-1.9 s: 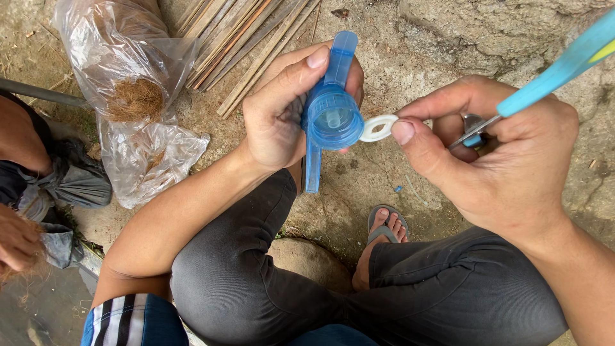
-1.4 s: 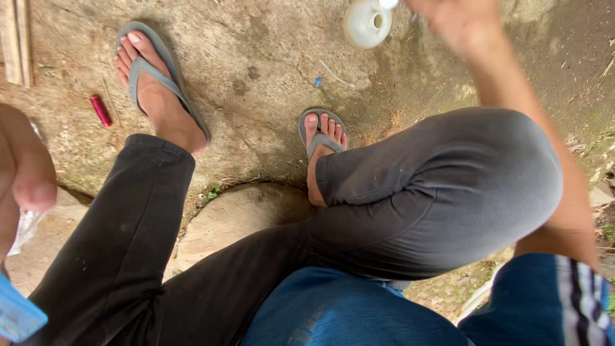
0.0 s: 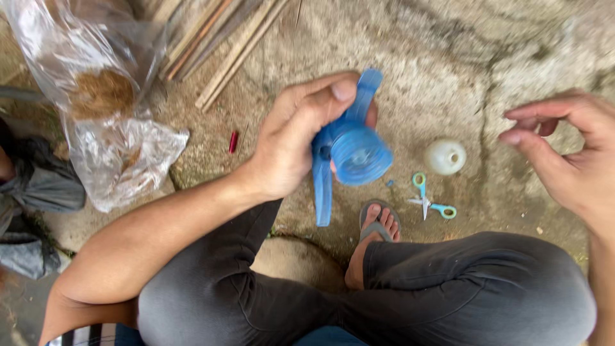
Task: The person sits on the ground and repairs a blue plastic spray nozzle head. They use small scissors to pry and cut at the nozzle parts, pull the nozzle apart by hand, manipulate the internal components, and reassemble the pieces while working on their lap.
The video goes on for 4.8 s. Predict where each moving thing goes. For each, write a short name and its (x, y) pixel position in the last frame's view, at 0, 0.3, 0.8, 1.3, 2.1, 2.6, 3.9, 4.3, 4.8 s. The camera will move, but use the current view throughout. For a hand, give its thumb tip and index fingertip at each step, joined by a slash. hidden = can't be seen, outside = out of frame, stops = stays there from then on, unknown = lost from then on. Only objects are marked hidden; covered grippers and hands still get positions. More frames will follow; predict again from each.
blue plastic spray nozzle head: (348, 149) (358, 170) (354, 181) (361, 178) (359, 176) (381, 171) (378, 165) (379, 150) (383, 141)
left hand: (332, 92)/(353, 134) (352, 89)/(375, 134) (353, 100)/(370, 154) (364, 96)/(380, 158) (353, 108)/(359, 162) (367, 113)/(370, 154) (376, 88)/(386, 148) (356, 94)/(377, 137) (349, 109)/(376, 114)
right hand: (489, 134)/(505, 115) (342, 225)/(379, 144) (347, 209)/(353, 157) (356, 203)/(362, 152) (370, 215)/(386, 164) (392, 195)/(412, 146) (428, 166)/(423, 137) (424, 185)/(419, 166) (426, 156)/(448, 137)

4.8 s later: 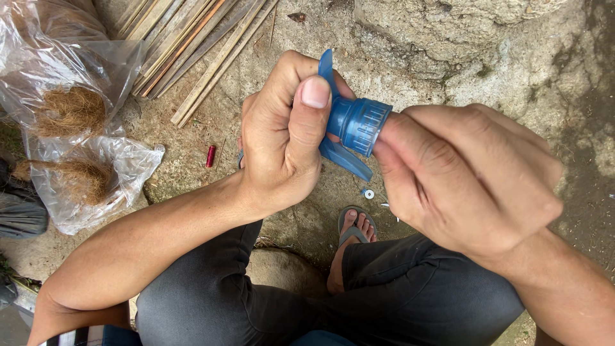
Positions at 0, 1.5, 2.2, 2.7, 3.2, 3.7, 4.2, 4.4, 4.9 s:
blue plastic spray nozzle head: (344, 119) (309, 158) (332, 115) (359, 146) (380, 135) (371, 122) (381, 126) (387, 124) (389, 114)
small scissors with blue and yellow handles: (390, 209) (400, 205) hidden hidden (434, 186) (408, 158) (435, 162) (439, 157) (429, 159)
left hand: (317, 92)/(339, 102) (297, 102)/(318, 141) (365, 119)/(328, 101) (389, 124)/(369, 152) (404, 110)/(390, 136) (390, 106)/(379, 125) (395, 101)/(387, 132) (399, 108)/(393, 124) (412, 144)/(390, 108)
right hand: (376, 131)/(388, 113) (398, 213)/(400, 206) (479, 271)/(474, 274) (480, 233)/(469, 238) (428, 195)/(447, 194) (404, 166)/(429, 171) (413, 143)/(427, 138) (420, 137)/(435, 138) (412, 157)/(423, 147)

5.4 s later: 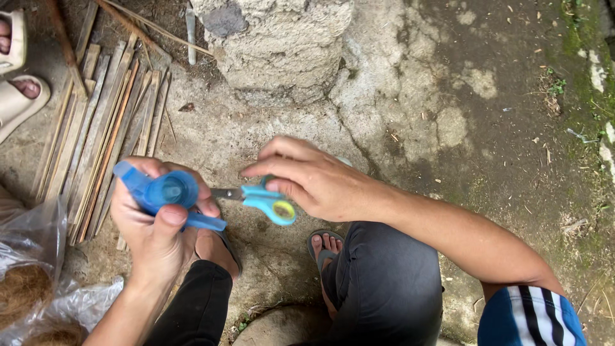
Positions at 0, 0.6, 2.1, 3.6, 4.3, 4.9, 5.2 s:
blue plastic spray nozzle head: (165, 192) (164, 217) (140, 272) (174, 303) (138, 308) (151, 281) (167, 276)
small scissors with blue and yellow handles: (250, 195) (250, 213) (251, 255) outside (285, 323) (286, 271) (281, 269)
left hand: (179, 209)/(167, 177) (169, 251)/(165, 202) (148, 305)/(144, 248) (193, 333)/(171, 286) (108, 336)/(143, 281) (130, 295)/(160, 256) (157, 292)/(174, 258)
right hand: (268, 191)/(247, 175) (277, 234)/(251, 213) (296, 259)/(265, 240) outside outside/(274, 335) (325, 282)/(293, 250) (319, 278)/(287, 250)

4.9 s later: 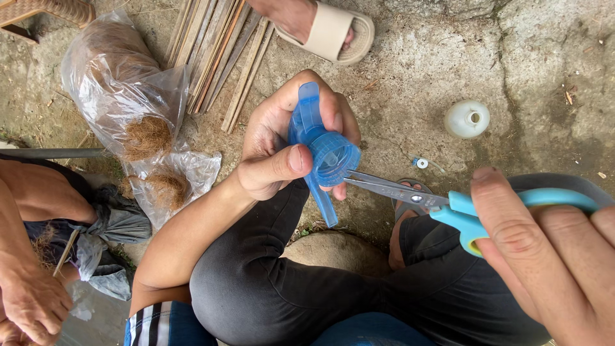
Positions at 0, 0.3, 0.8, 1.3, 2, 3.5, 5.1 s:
blue plastic spray nozzle head: (321, 151) (338, 153) (336, 155) (334, 161) (310, 164) (301, 154) (301, 157)
small scissors with blue and yellow handles: (444, 206) (448, 201) (442, 211) (411, 238) (592, 221) (565, 278) hidden
left hand: (305, 156)/(329, 126) (333, 166)/(342, 135) (340, 184)/(343, 138) (344, 187)/(345, 142) (287, 139)/(323, 141) (284, 134)/(317, 138) (280, 119)/(321, 124)
right hand: (492, 238)/(480, 183) (500, 232)/(477, 180) (505, 245)/(483, 199) (454, 296)/(436, 227) (580, 250)/(579, 217) (574, 245)/(584, 242) outside

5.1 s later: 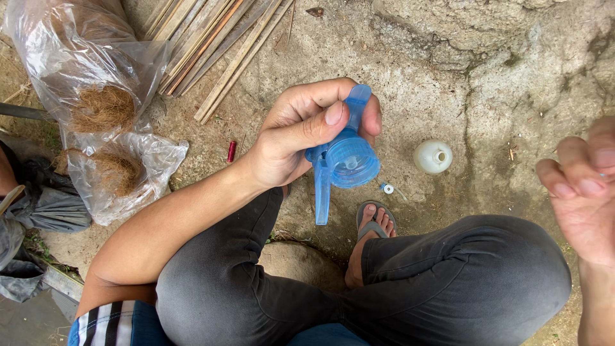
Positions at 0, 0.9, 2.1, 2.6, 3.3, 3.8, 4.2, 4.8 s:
blue plastic spray nozzle head: (343, 156) (377, 112) (384, 137) (395, 127) (384, 124) (387, 138) (327, 113) (371, 148)
small scissors with blue and yellow handles: hidden (431, 127) (419, 123) (462, 125) (434, 124) (430, 127) (475, 139) (431, 146)
left hand: (337, 111)/(367, 127) (368, 78)/(376, 99) (400, 93)/(397, 116) (398, 81)/(400, 99) (383, 94)/(383, 94) (381, 125)/(371, 112) (313, 42)/(330, 82) (364, 91)/(366, 120)
right hand: outside/(611, 182) (463, 133)/(462, 112) (438, 159)/(477, 148) (471, 153)/(501, 153) (422, 132)/(462, 142) (414, 152)/(422, 178) (438, 153)/(479, 161) (369, 190)/(405, 117)

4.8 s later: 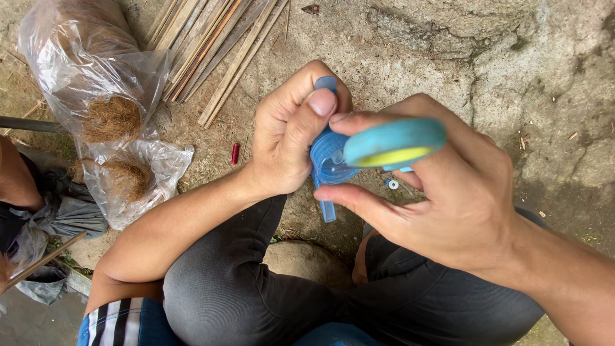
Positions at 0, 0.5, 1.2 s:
blue plastic spray nozzle head: (330, 156) (335, 164) (332, 178)
small scissors with blue and yellow handles: (384, 152) (388, 201) (405, 206)
left hand: (318, 99)/(331, 125) (338, 106)/(342, 142) (344, 122)/(346, 157)
right hand: (329, 197)/(353, 126) (341, 183)/(346, 133) (344, 206)/(344, 154)

